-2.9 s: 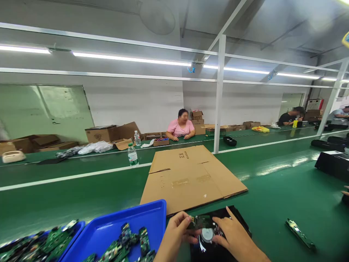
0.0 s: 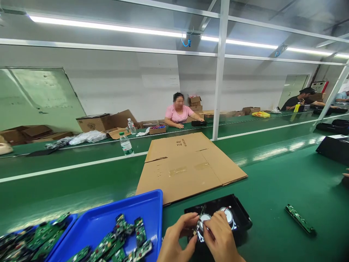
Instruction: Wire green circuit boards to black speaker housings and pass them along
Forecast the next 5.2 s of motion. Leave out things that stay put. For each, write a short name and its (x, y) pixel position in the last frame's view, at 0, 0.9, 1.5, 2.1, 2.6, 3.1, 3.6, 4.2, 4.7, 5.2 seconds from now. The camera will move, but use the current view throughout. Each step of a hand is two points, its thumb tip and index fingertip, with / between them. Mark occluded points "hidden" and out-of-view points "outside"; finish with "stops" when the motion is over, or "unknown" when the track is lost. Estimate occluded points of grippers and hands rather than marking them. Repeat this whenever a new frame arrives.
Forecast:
green circuit board: (198, 221) (189, 243) (201, 231) (211, 223) (200, 214) (198, 210) (200, 210) (202, 211) stops
left hand: (195, 239)/(196, 216) outside/(198, 243) unknown
right hand: (208, 221)/(205, 232) (219, 208)/(211, 209) (215, 227)/(215, 227) (224, 210)/(220, 205) (225, 207)/(221, 211) (212, 216)/(210, 218) (211, 215)/(208, 220) (213, 219)/(210, 224) (211, 217)/(210, 224) (210, 218)/(209, 220)

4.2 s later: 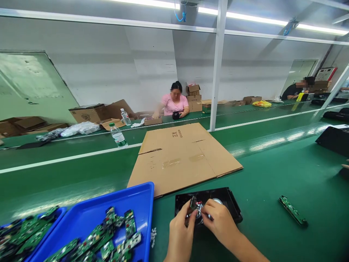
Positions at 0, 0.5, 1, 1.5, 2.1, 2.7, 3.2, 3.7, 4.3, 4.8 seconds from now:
green circuit board: (192, 206) (191, 209) (192, 207) (190, 210) (189, 206) (191, 209) (192, 210) (193, 211) (195, 211) (185, 208)
left hand: (194, 210)/(194, 201) (194, 209)/(197, 205) (194, 210)/(197, 207) (195, 210)/(196, 208) (194, 207)/(193, 205) (195, 210)/(194, 205) (194, 212)/(196, 206) (195, 211)/(198, 208) (195, 213)/(200, 209) (190, 208)/(190, 208)
right hand: (204, 213)/(200, 218) (201, 211)/(200, 218) (199, 212)/(199, 214) (202, 215)/(201, 201) (201, 212)/(195, 215) (202, 209)/(202, 215) (202, 211)/(201, 217) (202, 212)/(199, 203) (204, 212)/(201, 203) (210, 230)/(202, 193)

